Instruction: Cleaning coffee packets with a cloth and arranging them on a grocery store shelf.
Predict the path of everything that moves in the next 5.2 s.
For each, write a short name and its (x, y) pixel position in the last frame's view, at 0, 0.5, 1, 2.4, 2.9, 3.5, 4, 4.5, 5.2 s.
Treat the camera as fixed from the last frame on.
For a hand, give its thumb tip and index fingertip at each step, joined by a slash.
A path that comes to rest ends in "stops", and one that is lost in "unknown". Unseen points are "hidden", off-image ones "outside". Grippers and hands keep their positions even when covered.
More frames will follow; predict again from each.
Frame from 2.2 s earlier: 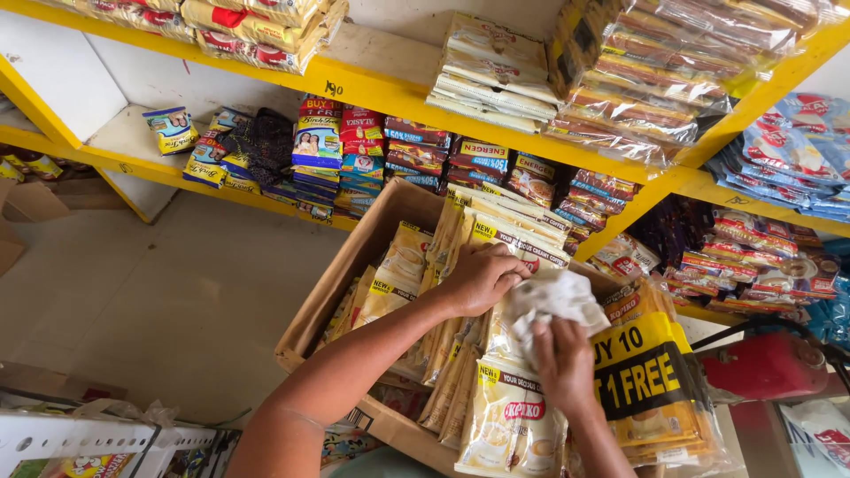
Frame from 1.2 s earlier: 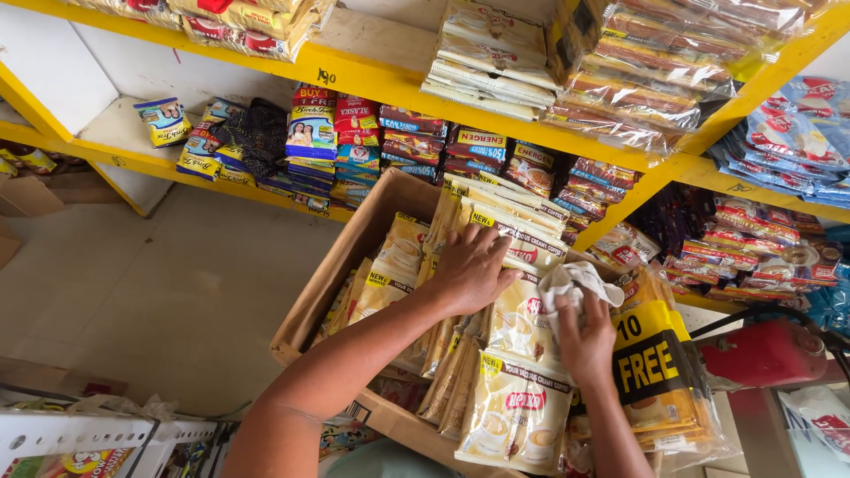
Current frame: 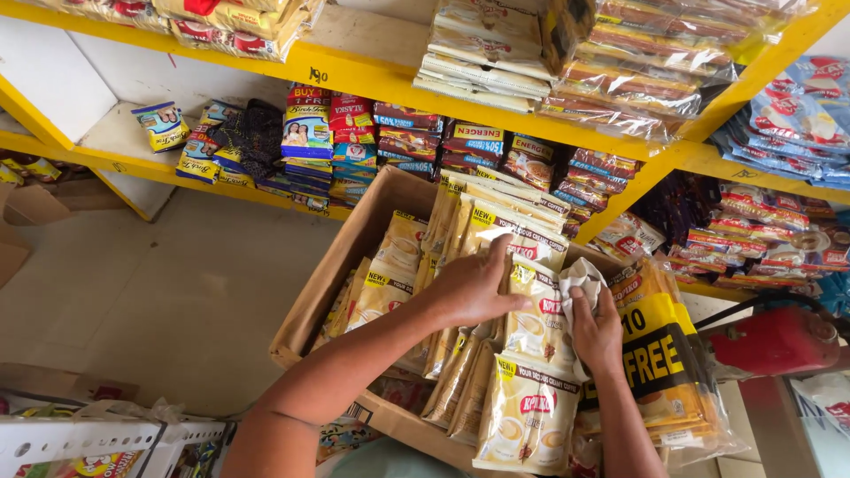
white cleaning cloth: (580, 289) (587, 296) (630, 353) (595, 312) (617, 306) (635, 300) (544, 258) (529, 259) (527, 259)
bundle of cream Kopiko coffee packets: (534, 361) (530, 365) (548, 298) (583, 192) (481, 268) (493, 303) (471, 322) (484, 286) (507, 286)
left hand: (516, 290)/(506, 244) (524, 303)/(491, 291) (517, 294)/(502, 228) (543, 216)/(556, 198) (523, 306)/(542, 280) (481, 285)/(445, 246) (460, 294)/(452, 254) (456, 267)/(465, 227) (470, 277)/(462, 232)
right hand: (572, 287)/(580, 291) (589, 289)/(587, 292) (639, 298)/(628, 287) (613, 287)/(601, 276) (638, 283)/(632, 269) (623, 323)/(636, 297) (542, 290)/(546, 268) (536, 314)/(535, 285) (525, 312)/(523, 287)

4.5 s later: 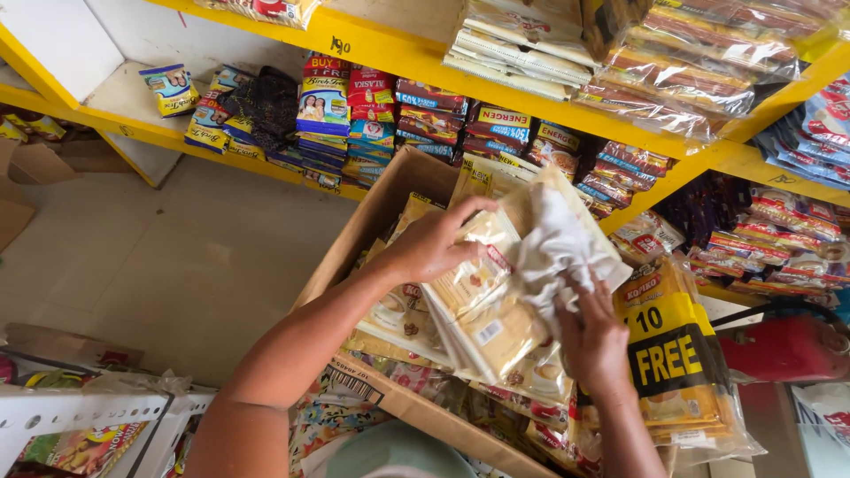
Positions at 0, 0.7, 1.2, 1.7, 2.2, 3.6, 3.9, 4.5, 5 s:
white cleaning cloth: (558, 252) (555, 252) (522, 273) (487, 299) (546, 262) hidden hidden hidden hidden
bundle of cream Kopiko coffee packets: (511, 279) (533, 279) (537, 276) (540, 273) (537, 280) (515, 271) (512, 307) (516, 318) (552, 293)
left hand: (481, 256)/(493, 215) (494, 267)/(487, 219) (487, 267)/(492, 237) (477, 274)/(494, 243) (497, 275)/(491, 241) (527, 365)/(525, 336) (570, 374)/(539, 356) (500, 250)/(485, 220) (503, 284)/(512, 261)
right hand: (560, 310)/(562, 280) (549, 306)/(549, 281) (517, 317)/(526, 281) (482, 350)/(480, 312) (531, 304)/(533, 278) (614, 293)/(549, 291) (569, 303)/(549, 296) (565, 305)/(551, 300) (621, 316)/(592, 304)

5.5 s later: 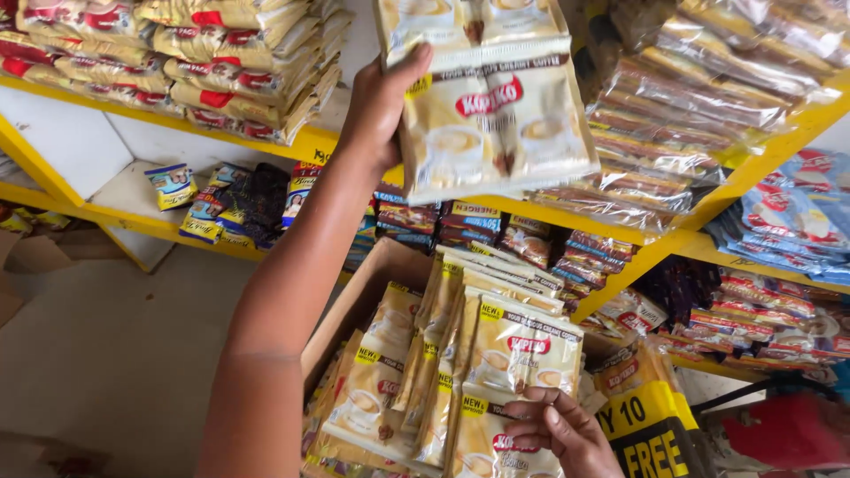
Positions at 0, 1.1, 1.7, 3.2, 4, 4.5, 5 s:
white cleaning cloth: hidden hidden hidden (554, 376) (538, 336) (498, 322) (487, 349)
bundle of cream Kopiko coffee packets: (485, 80) (493, 113) (504, 113) (525, 134) stops
bundle of cream Kopiko coffee packets: (515, 388) (515, 388) (515, 388) (515, 388) (519, 390) (519, 403) (524, 416)
left hand: (424, 56)/(436, 62) (532, 92)/(518, 53) (517, 157)/(495, 121) (557, 387)/(580, 351) (537, 365)/(544, 318) (494, 334)/(509, 297) (487, 353)/(487, 336)
right hand: (552, 410)/(528, 393) (541, 418)/(522, 401) (539, 417)/(522, 401) (607, 406)/(615, 395) (573, 388)/(557, 384) (544, 394)/(552, 389) (534, 387)/(546, 390)

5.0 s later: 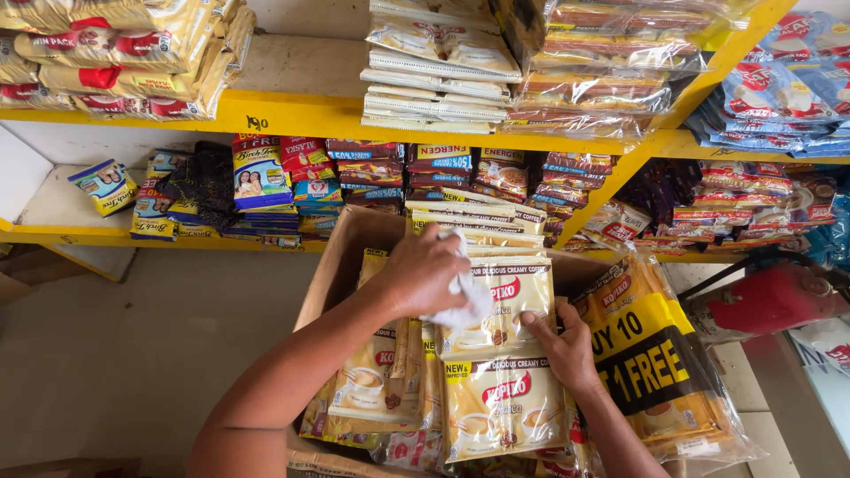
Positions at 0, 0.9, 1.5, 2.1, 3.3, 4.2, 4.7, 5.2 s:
white cleaning cloth: (461, 292) (447, 348) (452, 348) (449, 358) (546, 362) (499, 296) (472, 272) (465, 252)
bundle of cream Kopiko coffee packets: (502, 356) (510, 361) (513, 372) (526, 384) (534, 294) (553, 294) (570, 290) (567, 288)
left hand: (461, 295)/(459, 278) (460, 302)/(461, 287) (451, 302)/(465, 290) (448, 308)/(459, 307) (545, 347)/(547, 341) (537, 334)/(533, 318) (522, 315)/(521, 302) (494, 289)/(494, 274)
right hand: (516, 317)/(529, 316) (540, 333)/(563, 295) (551, 351)/(568, 322) (570, 430)/(567, 351) (556, 340)/(549, 320) (571, 319)/(555, 313) (575, 321)/(557, 315) (581, 324)/(572, 309)

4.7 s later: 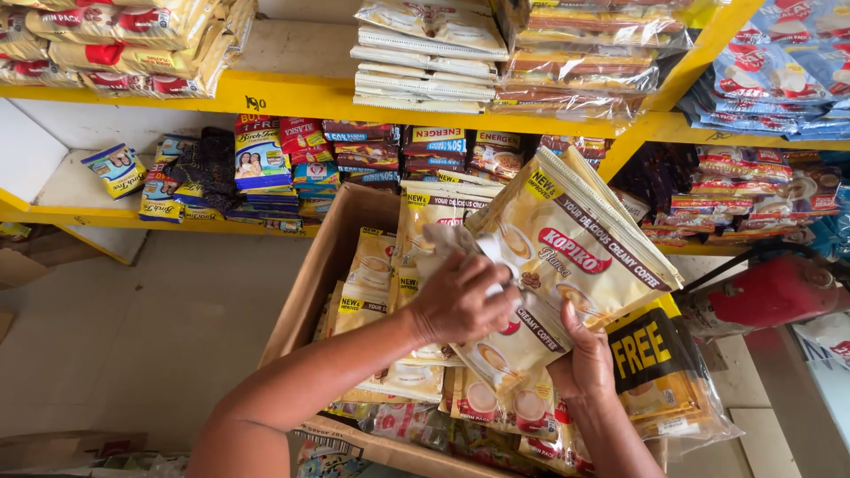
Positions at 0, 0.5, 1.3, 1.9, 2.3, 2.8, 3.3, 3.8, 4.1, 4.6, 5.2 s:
white cleaning cloth: (467, 259) (461, 239) (441, 309) (431, 277) (464, 317) (485, 324) (436, 267) (519, 356) (467, 385) (370, 337) (428, 248)
bundle of cream Kopiko coffee packets: (558, 272) (558, 272) (577, 267) (513, 291) (519, 273) (510, 271) (521, 277) (633, 237) (516, 248) (504, 311) (477, 316)
left hand: (516, 301)/(514, 289) (489, 276)/(489, 261) (488, 294)/(478, 272) (470, 239)/(442, 242) (508, 387)/(523, 345) (503, 366)/(511, 354) (496, 341)/(505, 282) (544, 348)/(555, 285) (540, 322)/(534, 262) (443, 308)/(472, 289) (445, 248)/(436, 209)
right hand: (569, 310)/(552, 304) (575, 312)/(567, 298) (614, 320)/(607, 308) (553, 303)/(528, 300) (540, 301)/(495, 305) (527, 303)/(495, 318) (521, 307)/(504, 298) (591, 333)/(594, 309) (530, 341)/(549, 297) (543, 380)/(550, 315) (523, 309)/(511, 315)

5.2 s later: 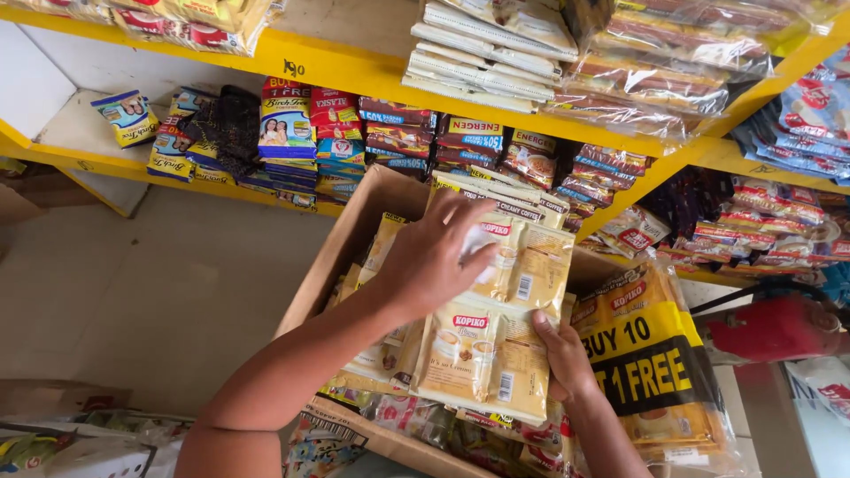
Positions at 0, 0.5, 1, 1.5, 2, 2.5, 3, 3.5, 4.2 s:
white cleaning cloth: (474, 246) (535, 263) (539, 218) (521, 232) (507, 339) (537, 385) (481, 364) (506, 377) (333, 349)
bundle of cream Kopiko coffee packets: (494, 316) (492, 316) (495, 308) (490, 313) (496, 308) (496, 308) (488, 307) (496, 307) (513, 308)
left hand: (491, 247)/(490, 206) (555, 296)/(556, 269) (535, 200)/(532, 198) (527, 252)/(526, 230) (499, 379)/(519, 373) (517, 430)/(540, 415) (463, 389)/(457, 360) (478, 418)/(509, 400) (403, 317)/(400, 276)

